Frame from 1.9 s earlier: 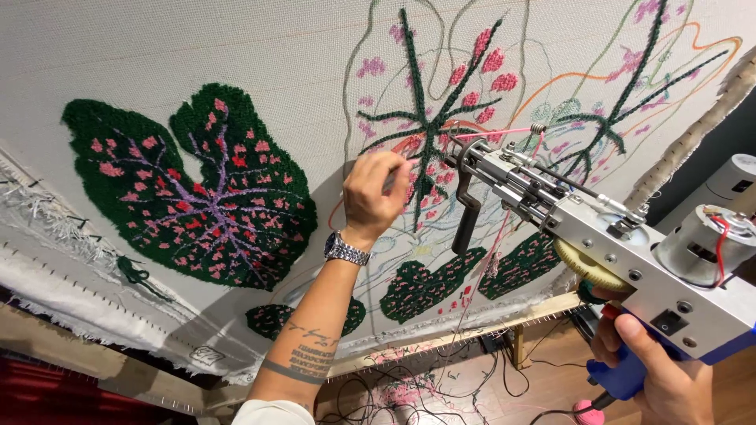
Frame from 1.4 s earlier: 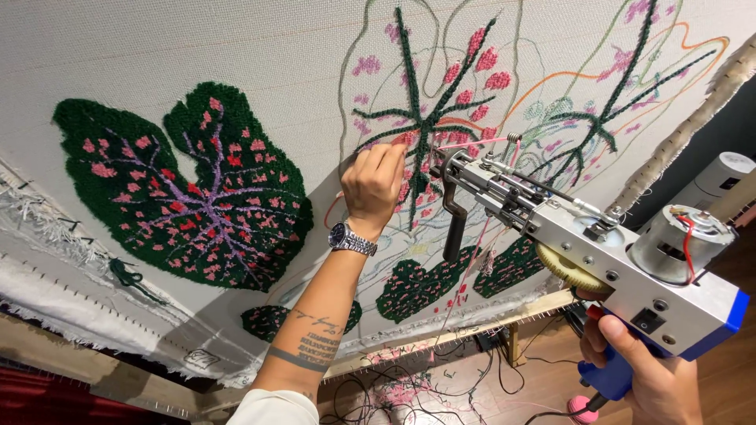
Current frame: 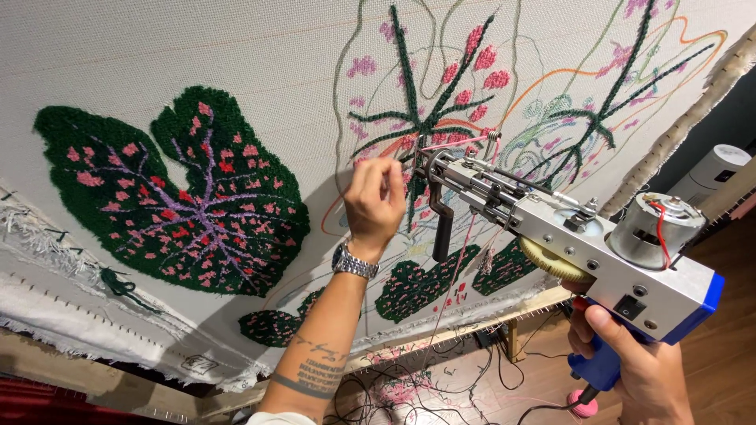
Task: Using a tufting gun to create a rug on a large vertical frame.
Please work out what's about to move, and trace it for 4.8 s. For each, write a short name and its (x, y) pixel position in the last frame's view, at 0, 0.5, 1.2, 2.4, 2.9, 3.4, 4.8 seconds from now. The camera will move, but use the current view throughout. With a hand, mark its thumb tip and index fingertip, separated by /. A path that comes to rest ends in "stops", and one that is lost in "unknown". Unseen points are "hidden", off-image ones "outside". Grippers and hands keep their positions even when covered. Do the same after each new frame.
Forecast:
silver and blue tufting gun: (573, 242) (560, 234) (571, 236) (533, 225) (537, 222) (543, 222) (561, 229)
left hand: (392, 163)/(390, 163) (447, 212)/(433, 196) (478, 226)/(476, 230) (455, 197)/(439, 198) (463, 195)/(461, 178) (463, 196)/(457, 187) (475, 219)/(478, 226)
right hand: (596, 311)/(591, 297) (583, 301)/(579, 286) (597, 306)/(578, 289) (526, 280)/(530, 271) (538, 278)/(541, 272) (543, 279)/(541, 270) (583, 297)/(578, 278)

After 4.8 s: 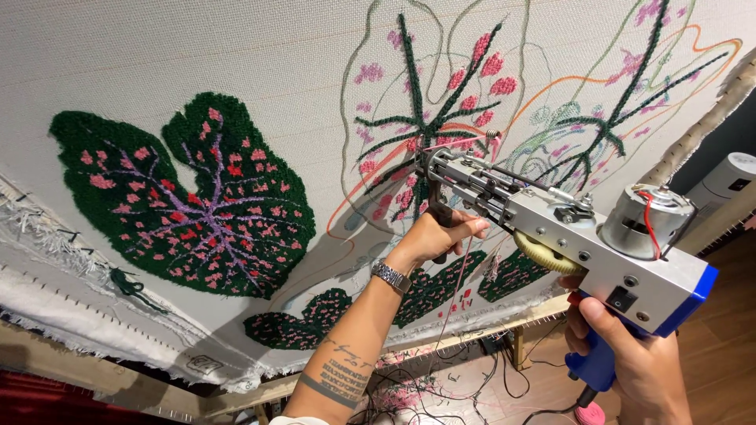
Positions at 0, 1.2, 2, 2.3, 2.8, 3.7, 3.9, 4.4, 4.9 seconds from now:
silver and blue tufting gun: (567, 234) (610, 258) (585, 241) (584, 236) (567, 231) (540, 240) (538, 238) (552, 243) (583, 245)
left hand: (481, 223)/(484, 231) (422, 155)/(418, 149) (477, 245)/(484, 223) (482, 239)/(487, 231) (476, 223)/(476, 223) (450, 205)/(450, 206) (450, 205)/(451, 206) (456, 203)/(457, 202) (478, 234)/(485, 210)
right hand: (589, 302)/(584, 283) (636, 338)/(631, 327) (615, 317)/(617, 303) (608, 309)/(597, 287) (584, 295)/(576, 277) (536, 297)/(540, 295) (534, 296)/(538, 295) (549, 300)/(551, 292) (604, 320)/(602, 295)

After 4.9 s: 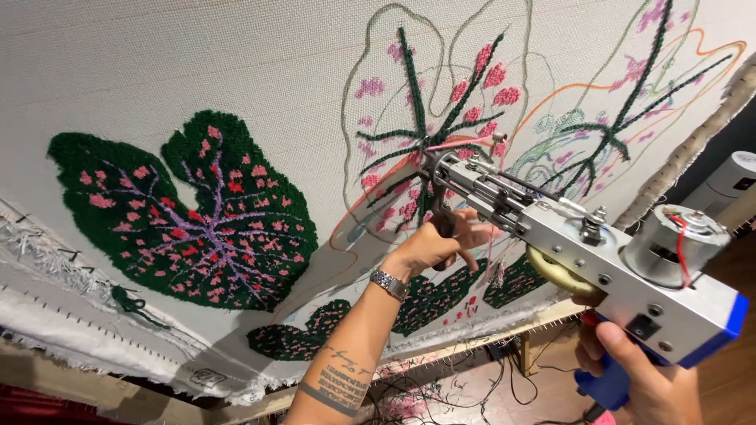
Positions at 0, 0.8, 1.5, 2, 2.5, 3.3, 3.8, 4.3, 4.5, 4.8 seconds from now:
silver and blue tufting gun: (584, 251) (589, 249) (558, 242) (541, 242) (554, 242) (627, 271) (647, 276) (610, 257) (603, 255) (601, 256)
left hand: (477, 241)/(483, 216) (492, 242)/(498, 242) (479, 223)/(483, 227) (458, 213)/(458, 213) (470, 213)/(469, 210) (515, 235)/(522, 240) (529, 240)/(531, 241) (504, 240)/(511, 244) (501, 248)/(501, 254) (501, 251)/(499, 253)
right hand: (606, 329)/(604, 302) (618, 320)/(608, 305) (570, 309)/(567, 294) (543, 303)/(544, 298) (558, 301)/(558, 295) (659, 349)/(659, 314) (687, 360)/(662, 314) (648, 334)/(631, 315) (644, 331)/(630, 305) (637, 329)/(618, 301)

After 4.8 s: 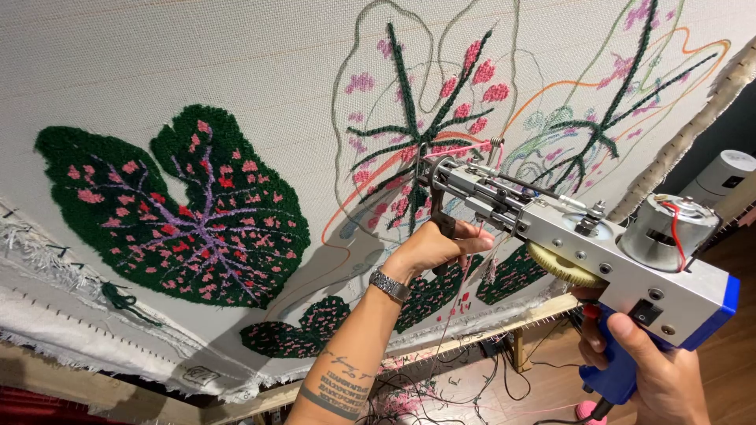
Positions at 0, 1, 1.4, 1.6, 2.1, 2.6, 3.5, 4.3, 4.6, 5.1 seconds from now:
silver and blue tufting gun: (584, 247) (598, 256) (587, 244) (576, 237) (527, 237) (531, 239) (564, 248) (621, 273) (506, 253) (385, 278)
left hand: (488, 244)/(486, 246) (496, 244)/(495, 242) (493, 238)/(492, 235) (487, 232)/(486, 229) (464, 215)/(464, 214) (460, 212)/(453, 217) (478, 216)/(481, 205) (490, 257)/(503, 246) (403, 261)/(411, 269) (317, 314)/(323, 314)
right hand: (617, 316)/(600, 290) (633, 326)/(621, 304) (621, 312)/(611, 296) (611, 306)/(610, 299) (534, 309)/(547, 285) (539, 300)/(536, 293) (572, 309)/(564, 299) (684, 356)/(637, 306) (642, 295)/(559, 260) (427, 170)/(431, 157)

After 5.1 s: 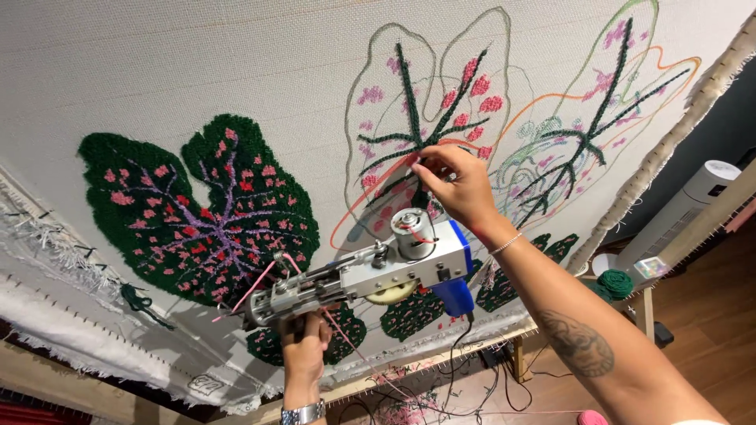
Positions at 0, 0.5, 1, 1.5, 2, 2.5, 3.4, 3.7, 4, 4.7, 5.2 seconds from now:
silver and blue tufting gun: (380, 276) (382, 291) (385, 303) (382, 305) (384, 317) (457, 284) (591, 250) (582, 237) (581, 236) (545, 236) (545, 234)
left hand: (316, 309)/(321, 309) (316, 315)/(314, 307) (319, 321)/(323, 323) (318, 326)/(319, 320) (320, 330)/(320, 316) (371, 286)/(372, 298) (493, 238)/(493, 239) (487, 228)/(490, 228) (489, 228)/(489, 227) (469, 214)/(469, 219) (468, 210)/(463, 217)
right hand: (417, 170)/(421, 158) (442, 173)/(438, 175) (415, 169)/(419, 162) (415, 178)/(419, 175) (420, 187)/(421, 182) (507, 339)/(489, 318) (604, 310)/(595, 299) (594, 296)/(591, 285) (589, 294)/(590, 286) (542, 285)/(549, 280) (542, 286)/(548, 286)

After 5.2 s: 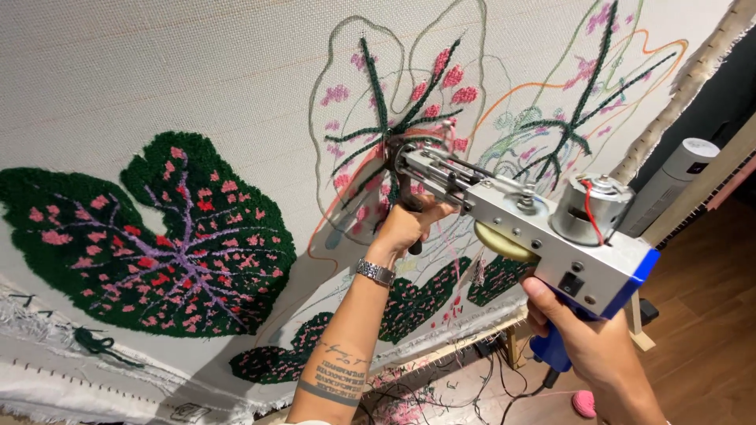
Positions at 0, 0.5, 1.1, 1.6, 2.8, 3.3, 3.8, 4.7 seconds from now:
silver and blue tufting gun: (529, 229) (561, 240) (627, 261) (615, 258) (657, 247) (669, 259) (654, 274) (632, 272)
left hand: (449, 208)/(445, 216) (471, 223)/(474, 215) (518, 241)/(522, 243) (494, 249)/(502, 247) (393, 167)/(390, 157) (389, 169)/(384, 167) (432, 196)/(437, 185) (513, 293)/(526, 263)
right hand: (532, 286)/(538, 284) (572, 301)/(577, 292) (659, 335)/(635, 319) (642, 325)/(628, 311) (719, 334)/(667, 317) (721, 343)/(665, 318) (710, 357)/(663, 329) (690, 347)/(624, 327)

